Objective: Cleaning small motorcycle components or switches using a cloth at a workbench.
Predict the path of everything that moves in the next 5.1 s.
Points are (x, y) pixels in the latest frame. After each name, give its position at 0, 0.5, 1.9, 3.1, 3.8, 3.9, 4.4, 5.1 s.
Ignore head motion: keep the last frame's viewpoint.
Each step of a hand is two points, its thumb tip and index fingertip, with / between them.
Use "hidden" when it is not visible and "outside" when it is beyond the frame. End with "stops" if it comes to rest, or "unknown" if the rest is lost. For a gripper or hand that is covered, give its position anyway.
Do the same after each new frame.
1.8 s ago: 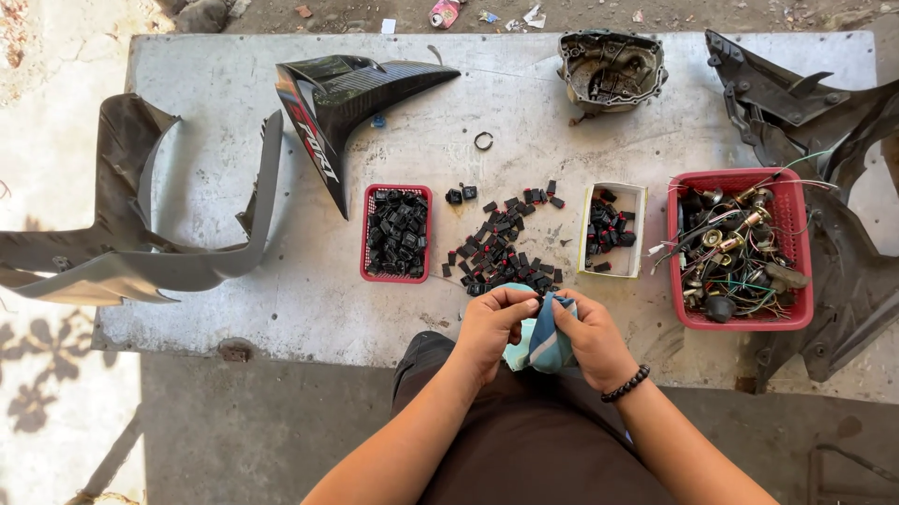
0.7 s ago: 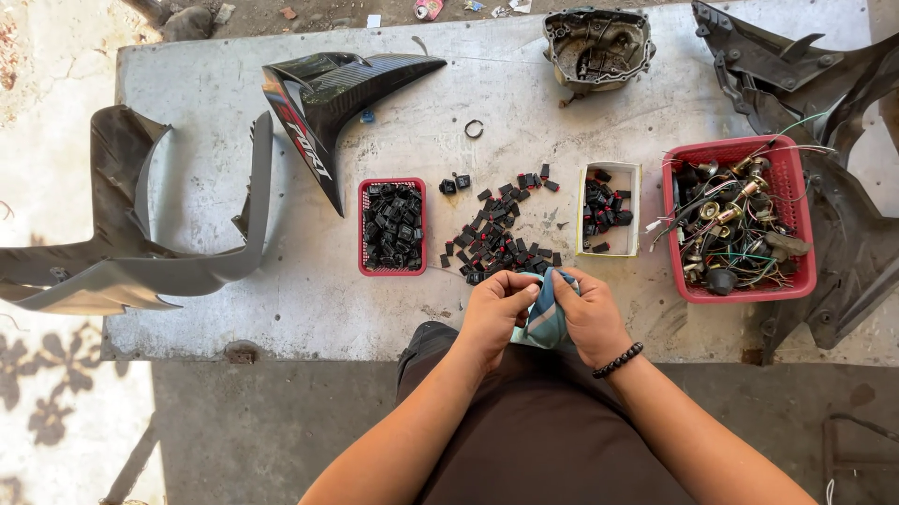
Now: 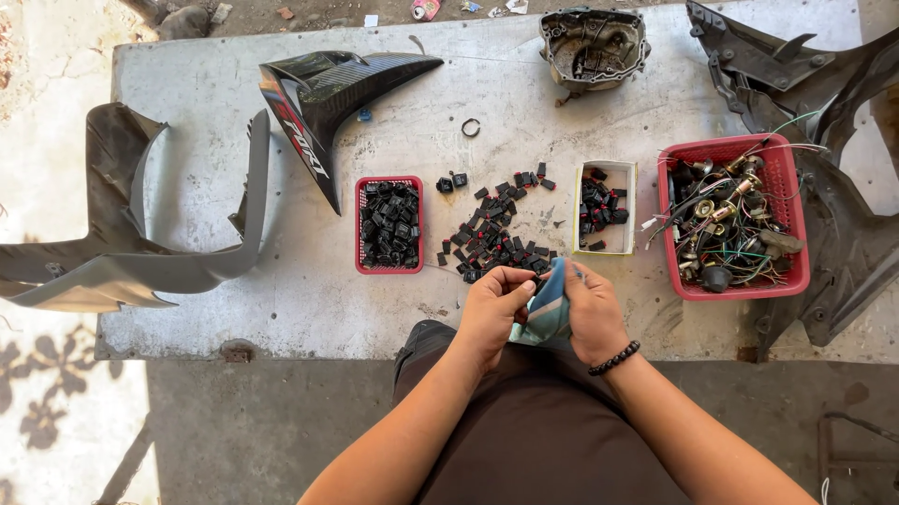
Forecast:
light blue striped cloth: (545, 307) (541, 316) (545, 314) (546, 325) (558, 334) (554, 333) (532, 316) (534, 279)
small black switch with red button: (539, 282) (535, 278) (535, 278) hidden hidden hidden (518, 275) (524, 245)
left hand: (531, 285)/(532, 277) (529, 280)/(533, 274) (538, 287)/(534, 270) (542, 300)/(538, 282) (551, 312)/(558, 290) (544, 312)/(550, 289) (517, 289)/(526, 265) (531, 251)/(528, 240)
right hand: (569, 263)/(547, 277) (530, 284)/(540, 290) (556, 277)/(544, 264) (547, 281)/(539, 288) (559, 288)/(545, 294) (555, 289)/(549, 304) (530, 278)/(527, 288) (570, 240)/(558, 245)

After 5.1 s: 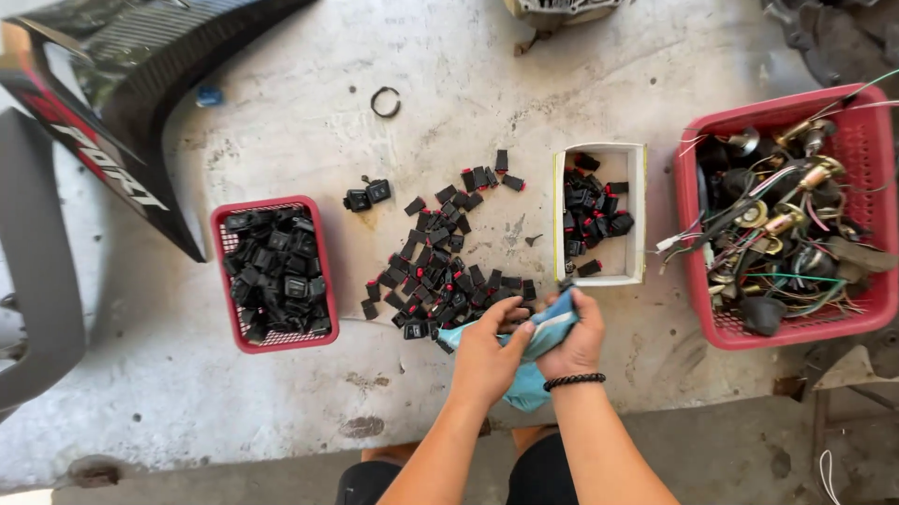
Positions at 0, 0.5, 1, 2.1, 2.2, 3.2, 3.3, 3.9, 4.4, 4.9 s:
light blue striped cloth: (531, 351) (514, 352) (513, 352) (533, 496) outside outside outside outside outside outside
small black switch with red button: (514, 314) (518, 287) hidden hidden hidden hidden hidden hidden hidden hidden
small black switch with red button: hidden hidden (515, 291) (543, 482) (540, 503) outside outside (543, 502) outside outside
left hand: (527, 329)/(519, 302) (514, 299)/(508, 279) (514, 311)/(510, 288) (533, 472)/(544, 471) (532, 495)/(541, 495) outside/(539, 504) outside/(538, 500) outside/(538, 491) outside outside
right hand: (583, 286)/(564, 292) (533, 285)/(543, 280) (522, 290)/(528, 288) (552, 445)/(556, 459) (557, 489)/(552, 482) outside outside outside outside outside

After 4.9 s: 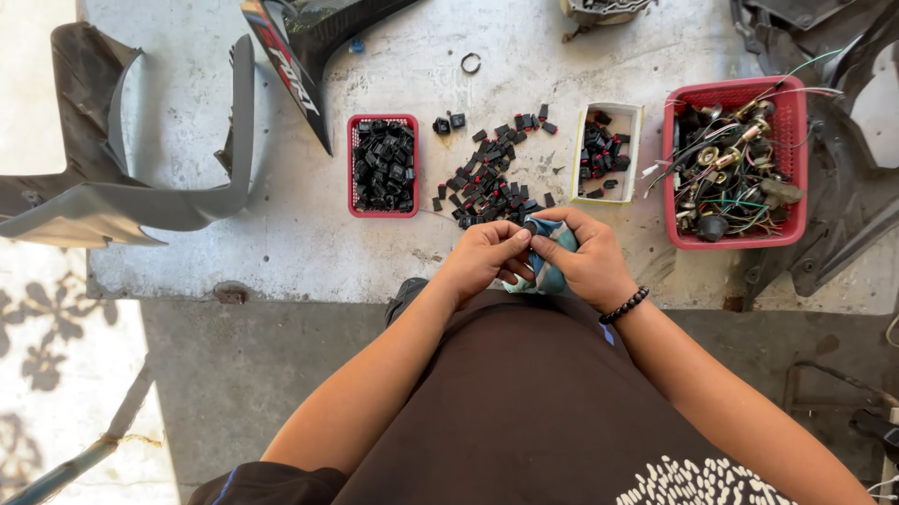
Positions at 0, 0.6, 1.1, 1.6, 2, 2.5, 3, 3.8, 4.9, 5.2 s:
light blue striped cloth: (546, 257) (553, 259) (557, 254) (578, 249) (557, 274) (559, 271) (564, 275) (560, 267) (537, 278) (514, 249)
small black switch with red button: (530, 234) (539, 237) (540, 236) (548, 234) (550, 234) (550, 225) (551, 232) (548, 239) (531, 238) (510, 213)
left hand: (525, 234)/(529, 244) (533, 239)/(537, 248) (534, 236)/(538, 241) (539, 240)/(547, 241) (541, 248)/(543, 247) (548, 247)/(545, 237) (545, 250)/(542, 231) (538, 250)/(539, 235) (519, 229)/(529, 228) (499, 207)/(506, 206)
right hand: (530, 234)/(535, 213) (548, 239)/(556, 236) (536, 246)/(547, 221) (595, 210)/(593, 221) (549, 242)/(554, 236) (560, 225)/(556, 230) (578, 230)/(577, 247) (575, 230)/(562, 242) (531, 241)/(530, 245) (519, 213)/(513, 220)

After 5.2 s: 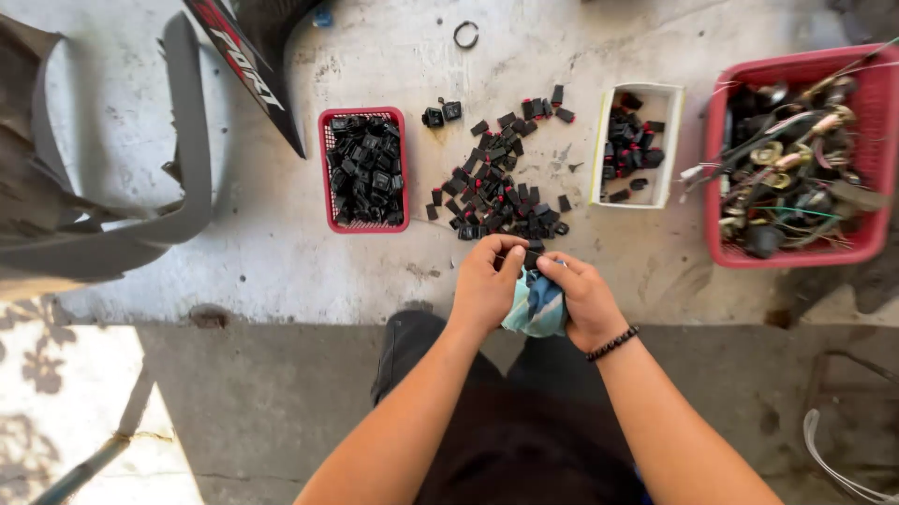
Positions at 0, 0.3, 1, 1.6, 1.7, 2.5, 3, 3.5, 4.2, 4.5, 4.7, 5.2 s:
light blue striped cloth: (537, 304) (536, 268) (525, 277) (538, 261) (545, 265) (551, 332) (560, 342) (578, 333) (571, 330) (575, 353) (585, 348) (580, 344)
small black switch with red button: (531, 258) (535, 227) hidden hidden hidden hidden hidden hidden hidden hidden hidden hidden
small black switch with red button: hidden hidden (521, 218) (533, 241) (540, 249) (533, 318) (542, 327) (549, 317) (559, 311) stops
left hand: (517, 251)/(526, 248) (532, 219)/(540, 217) (522, 225)/(520, 210) (544, 242)/(535, 243) (547, 251)/(538, 252) (541, 325)/(529, 321) (555, 336)/(541, 334) (558, 334)/(553, 324) (552, 308)/(551, 338) (562, 318)/(556, 342) (558, 313)/(556, 337) (564, 314)/(563, 334)
right hand: (543, 257)/(535, 265) (549, 237)/(542, 238) (532, 222)/(538, 212) (556, 228)/(554, 230) (561, 232)/(561, 235) (541, 309)/(532, 315) (548, 320)/(543, 322) (585, 315)/(586, 298) (563, 333)/(567, 323) (561, 346)/(557, 326) (566, 343)/(570, 320) (565, 348)/(573, 311)

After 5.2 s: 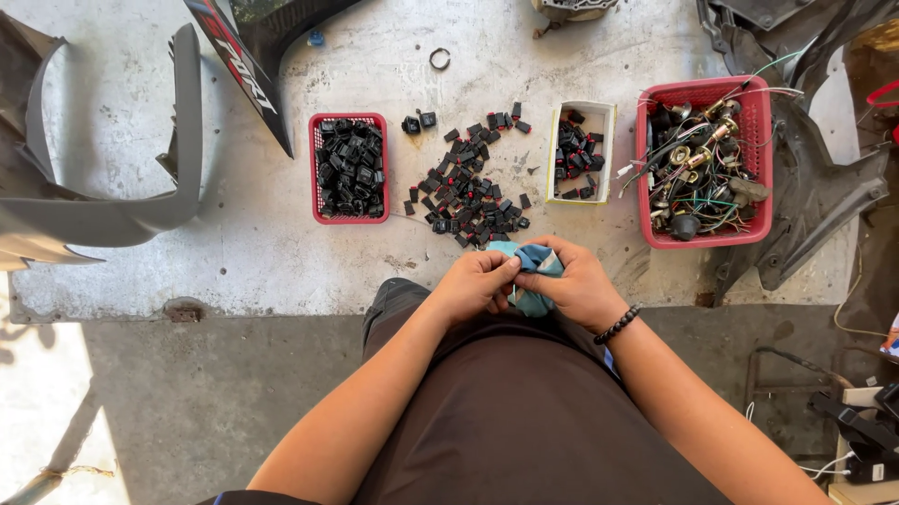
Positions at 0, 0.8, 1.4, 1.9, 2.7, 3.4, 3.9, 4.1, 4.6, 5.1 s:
light blue striped cloth: (528, 276) (531, 273) (532, 265) (517, 271) (520, 270) (525, 277) (528, 277) (547, 271) (540, 272) (533, 273)
small black switch with red button: (515, 262) (519, 258) (515, 246) (507, 253) hidden hidden hidden (526, 250) (521, 247) (516, 240)
left hand: (515, 260)/(515, 280) (509, 256)/(514, 272) (509, 253)/(514, 254) (505, 252)/(513, 258) (517, 263)/(517, 278) (511, 263)/(508, 275) (518, 267)/(515, 280) (515, 257)/(519, 278) (510, 254)/(515, 272) (514, 249)/(508, 260)
right hand: (516, 279)/(521, 251) (513, 265)/(535, 263) (513, 248)/(524, 245) (513, 251)/(507, 238) (533, 239)/(521, 252) (527, 256)/(515, 253) (538, 246)/(527, 258) (579, 227)/(552, 239) (566, 222)/(540, 232) (524, 246)/(527, 235)

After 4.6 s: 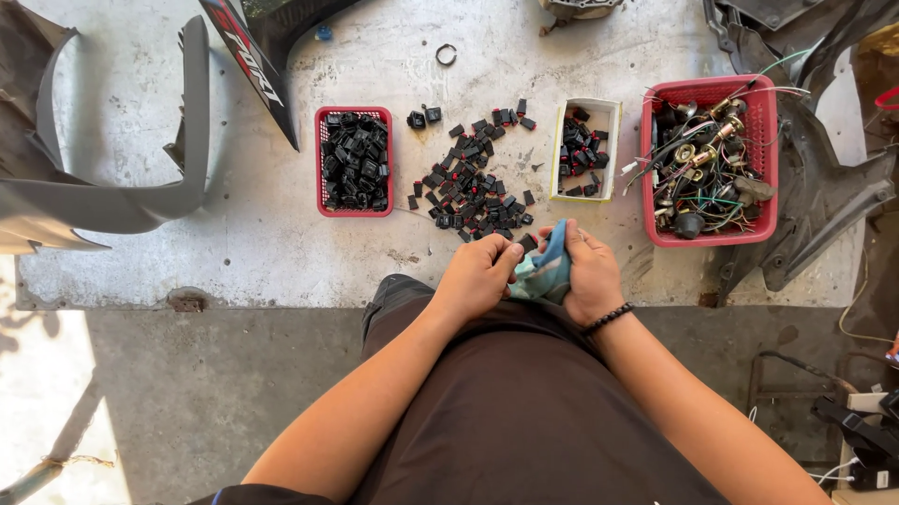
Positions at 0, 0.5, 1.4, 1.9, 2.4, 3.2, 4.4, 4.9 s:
light blue striped cloth: (545, 269) (537, 270) (500, 228) (489, 248) (490, 229) (502, 251) (525, 276) (527, 276)
small black switch with red button: (527, 244) (522, 237) (495, 197) (484, 192) hidden hidden hidden hidden
small black switch with red button: hidden hidden hidden hidden (489, 198) (487, 221) (504, 266) (507, 261)
left hand: (515, 251)/(520, 269) (519, 246)/(513, 257) (502, 195)/(502, 194) (479, 202)/(482, 193) (486, 209)/(485, 202) (491, 227)/(485, 215) (502, 277)/(504, 271) (505, 270)/(504, 263)
right hand: (572, 219)/(545, 230) (529, 243)/(532, 232) (543, 192)/(526, 191) (489, 204)/(491, 201) (496, 204)/(500, 199) (502, 236)/(496, 237) (518, 265)/(514, 264) (525, 260)/(516, 254)

